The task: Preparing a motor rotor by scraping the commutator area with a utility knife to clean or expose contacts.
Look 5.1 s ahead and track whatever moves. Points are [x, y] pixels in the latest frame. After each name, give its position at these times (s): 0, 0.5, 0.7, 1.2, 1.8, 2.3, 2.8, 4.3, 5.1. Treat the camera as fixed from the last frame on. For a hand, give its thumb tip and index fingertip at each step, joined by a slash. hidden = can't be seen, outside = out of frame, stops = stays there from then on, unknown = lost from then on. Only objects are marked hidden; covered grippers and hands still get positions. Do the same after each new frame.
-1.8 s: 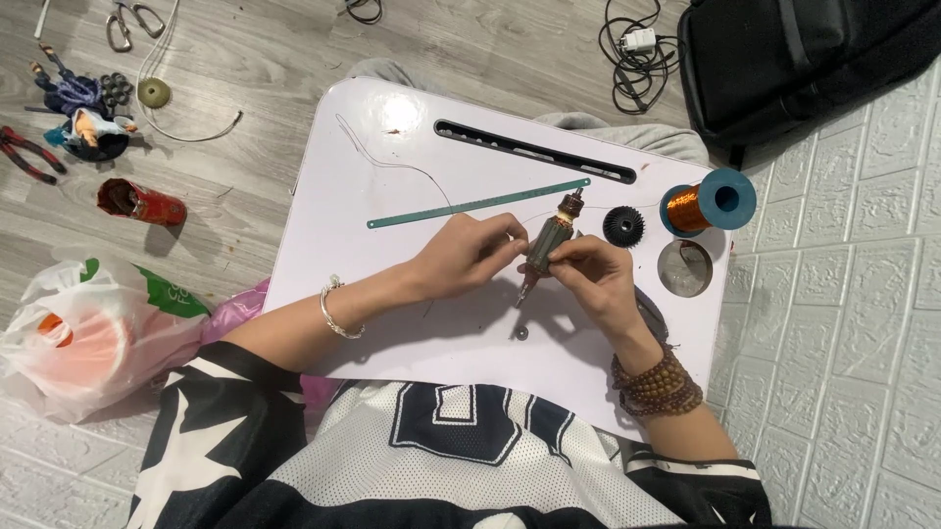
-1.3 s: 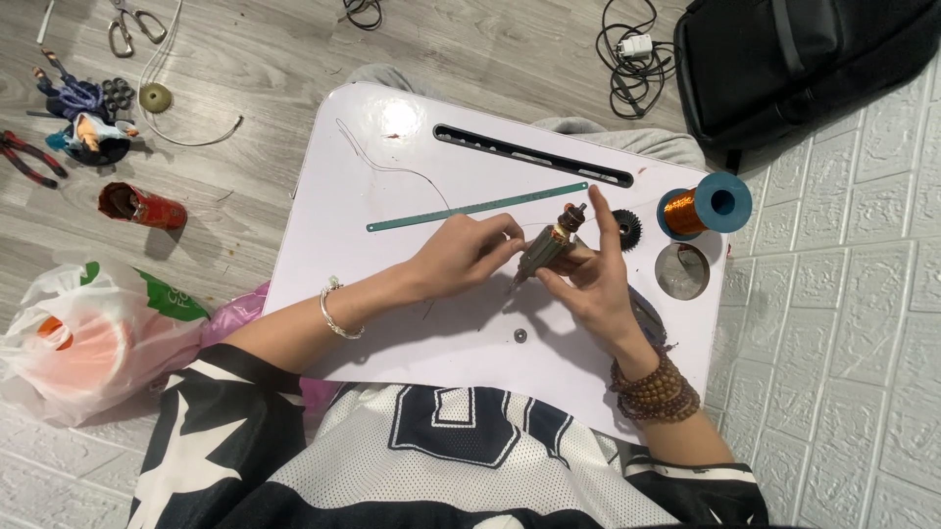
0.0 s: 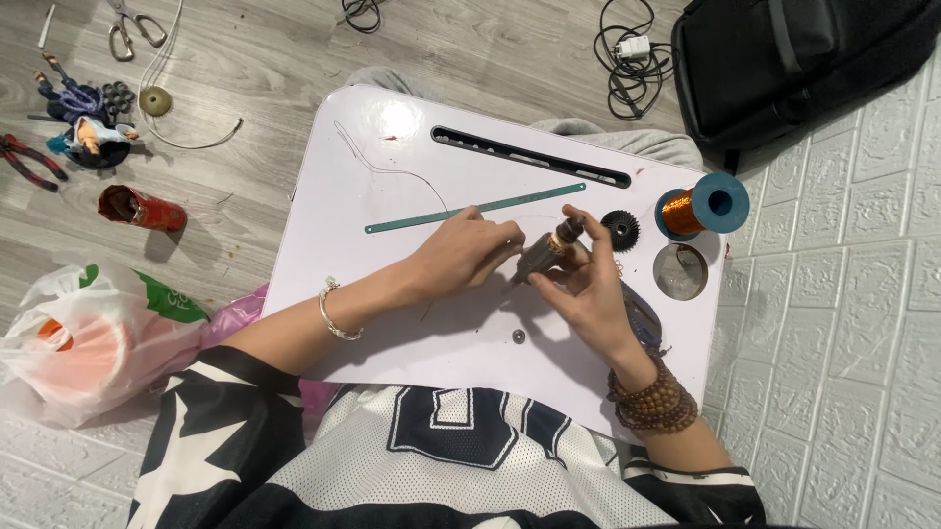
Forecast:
motor rotor with metal shaft: [543, 254] [538, 270] [541, 266] [535, 243] [528, 268] [531, 266] [526, 280] [558, 342] [520, 271]
thin copper wire strand: [526, 222] [546, 216] [543, 213] [535, 216] [527, 220] [527, 228] [526, 219] [548, 295] [571, 264]
left hand: [519, 249]/[516, 250] [520, 242]/[525, 250] [523, 238]/[527, 248] [513, 236]/[520, 238] [518, 245]/[520, 247] [518, 245]/[521, 256] [516, 250]/[519, 250] [555, 312]/[565, 274] [505, 279]/[526, 246]
right hand: [529, 285]/[566, 204] [530, 270]/[527, 254] [527, 269]/[538, 257] [523, 276]/[533, 263] [528, 271]/[546, 214] [534, 275]/[552, 220] [535, 272]/[538, 231] [573, 352]/[607, 309] [570, 293]/[577, 258]

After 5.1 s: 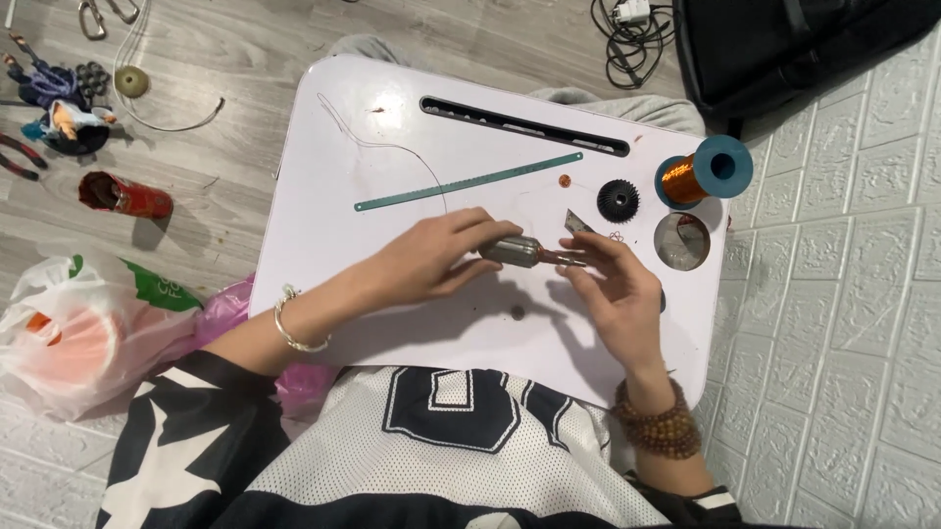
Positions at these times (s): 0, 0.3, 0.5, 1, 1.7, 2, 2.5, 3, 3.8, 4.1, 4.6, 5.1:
motor rotor with metal shaft: [513, 251] [499, 242] [500, 252] [483, 267] [473, 201] [488, 207] [503, 180] stops
blue utility knife: [581, 228] [581, 228] [581, 228] [581, 228] [581, 228] [581, 228] [581, 228] [581, 228] [581, 228] [601, 250] [607, 270] [509, 264]
thin copper wire strand: [568, 242] [565, 242] [540, 245] hidden hidden hidden [578, 229] [578, 195] [610, 217] [581, 196] [549, 184] [455, 203]
left hand: [499, 259]/[520, 225] [484, 250]/[509, 217] [489, 262]/[518, 228] [479, 285]/[507, 263] [466, 218]/[475, 188] [476, 219]/[491, 190] [572, 232]/[575, 232] [534, 176]/[538, 194] [570, 206]/[581, 216] [522, 187]/[538, 195] [511, 184]/[524, 177] [440, 209]/[428, 194]
right hand: [566, 272]/[574, 236] [587, 244]/[566, 232] [527, 274]/[522, 213] [522, 268]/[517, 261] [571, 226]/[567, 210] [586, 207]/[581, 196] [573, 184]/[582, 182] [599, 187]/[604, 197] [644, 230]/[647, 214] [606, 274]/[614, 242] [618, 290]/[611, 269] [521, 286]/[518, 242]

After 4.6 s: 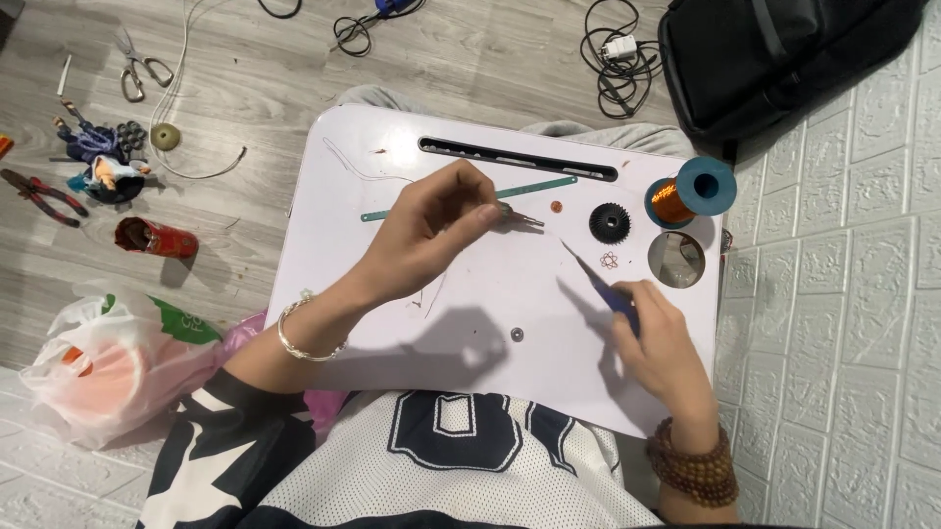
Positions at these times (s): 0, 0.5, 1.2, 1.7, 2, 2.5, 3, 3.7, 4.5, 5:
blue utility knife: [607, 291] [499, 284] [475, 270] [487, 272] [521, 279] [519, 279] [524, 294] [543, 294] [536, 257] [542, 240]
thin copper wire strand: [532, 209] [460, 232] [475, 269] [482, 284] [483, 262] [495, 266] [540, 272] [535, 269] [550, 236] [513, 234]
left hand: [499, 210]/[513, 204] [444, 238]/[433, 226] [455, 245]/[451, 256] [471, 254]/[474, 256] [464, 247]/[479, 245] [485, 277]/[486, 229] [491, 297]/[526, 282] [507, 293]/[516, 276] [502, 254]/[495, 274] [495, 243]/[489, 267]
right hand: [619, 310]/[612, 290] [523, 308]/[518, 267] [510, 302]/[497, 265] [514, 299]/[507, 258] [549, 300]/[543, 268] [540, 296]/[548, 277] [540, 308]/[546, 286] [551, 311]/[554, 285] [536, 272]/[548, 242] [550, 260]/[564, 236]

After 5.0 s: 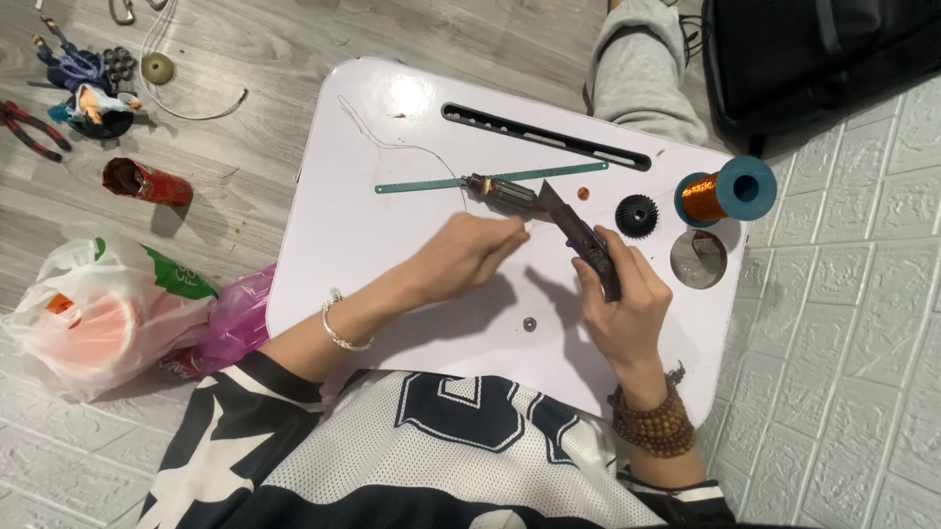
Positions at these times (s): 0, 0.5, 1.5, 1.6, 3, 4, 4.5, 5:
blue utility knife: [584, 241] [591, 240] [596, 220] [595, 224] [638, 234] [638, 237] [634, 237] [614, 239]
thin copper wire strand: [541, 223] [541, 219] [558, 223] [564, 234] [577, 234] [563, 227] [567, 221] [587, 237]
left hand: [522, 231]/[511, 255] [519, 215]/[525, 224] [527, 231]/[531, 251] [533, 235]/[534, 259] [545, 247]/[557, 241] [525, 224]/[523, 214] [516, 223]/[537, 199] [580, 229]/[577, 223]
right hand: [578, 255]/[594, 231] [580, 252]/[596, 229] [588, 238]/[627, 229] [586, 240]/[622, 231] [625, 240]/[663, 226] [620, 242]/[644, 225] [619, 243]/[645, 226] [606, 247]/[634, 228]

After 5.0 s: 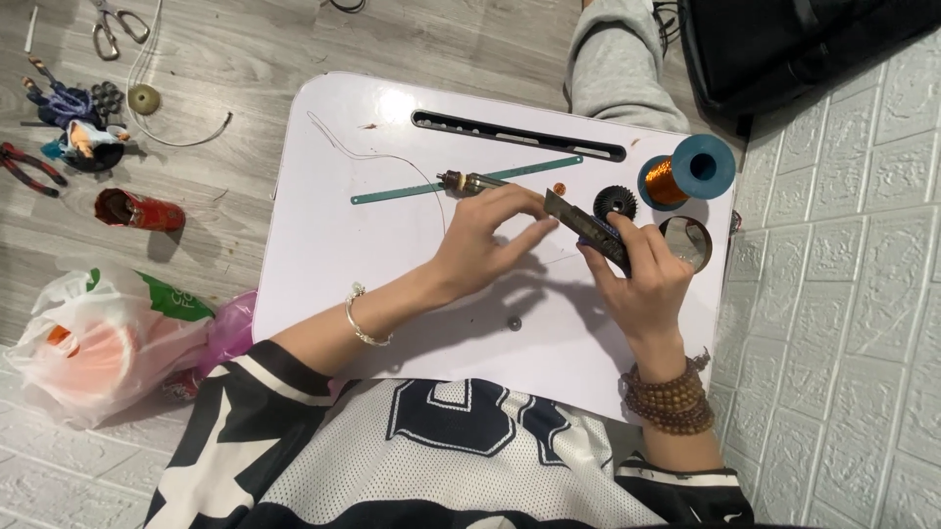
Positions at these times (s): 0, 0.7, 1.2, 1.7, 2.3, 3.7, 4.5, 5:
motor rotor with metal shaft: [482, 184] [482, 184] [482, 184] [482, 184] [482, 184] [487, 205] [489, 204] [481, 191]
blue utility knife: [591, 232] [589, 230] [573, 227] [794, 265] [579, 283] [550, 311] stops
thin copper wire strand: [560, 232] [562, 230] [551, 234] [549, 221] [562, 224] [509, 278] [519, 261] [519, 256]
left hand: [551, 224]/[549, 219] [552, 233]/[545, 230] [537, 226]/[533, 240] [518, 217]/[522, 230] [525, 219]/[538, 227] [471, 195]/[481, 181] [482, 223]/[500, 201] [472, 210]/[470, 184]
right hand: [583, 241]/[610, 219] [578, 239]/[606, 219] [572, 242]/[604, 213] [775, 254]/[799, 250] [570, 277]/[583, 240] [531, 263]/[527, 263] [545, 245]/[539, 244] [545, 255]/[539, 256]

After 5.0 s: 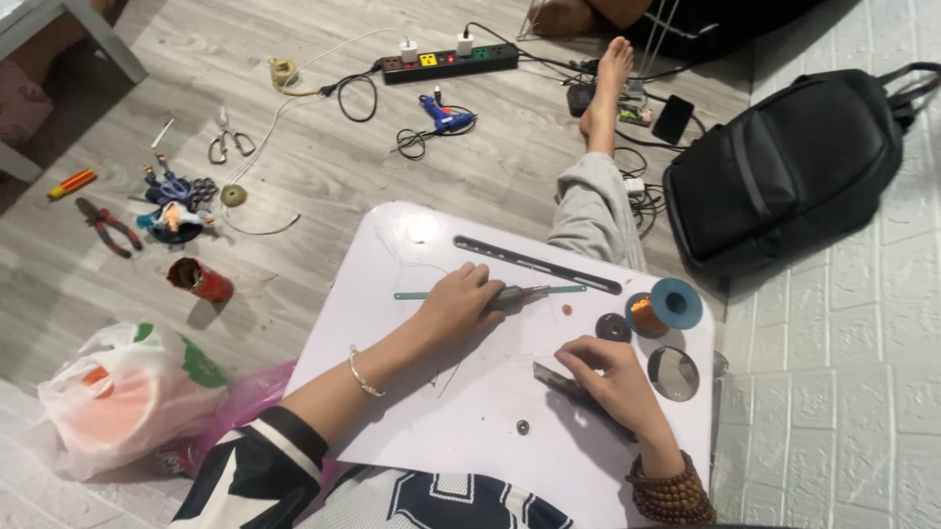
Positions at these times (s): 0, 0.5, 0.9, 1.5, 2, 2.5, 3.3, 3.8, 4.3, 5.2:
thin copper wire strand: [537, 354] [535, 348] [534, 347] [536, 337] [546, 346] [539, 342] [550, 302] [549, 306] [547, 307] [507, 317]
left hand: [499, 311]/[499, 291] [502, 313]/[499, 290] [500, 313]/[499, 290] [499, 310]/[501, 292] [543, 352]/[545, 348] [538, 336]/[546, 337] [511, 319]/[521, 328] [506, 314]/[515, 323] [510, 318]/[519, 326] [502, 301]/[511, 315]
right hand: [559, 356]/[553, 356] [558, 351]/[554, 348] [559, 345]/[552, 344] [559, 345]/[557, 346] [548, 344]/[544, 347] [531, 355]/[527, 321] [657, 322]/[663, 274] [664, 327]/[680, 284] [658, 301]/[693, 271] [502, 334]/[500, 312]

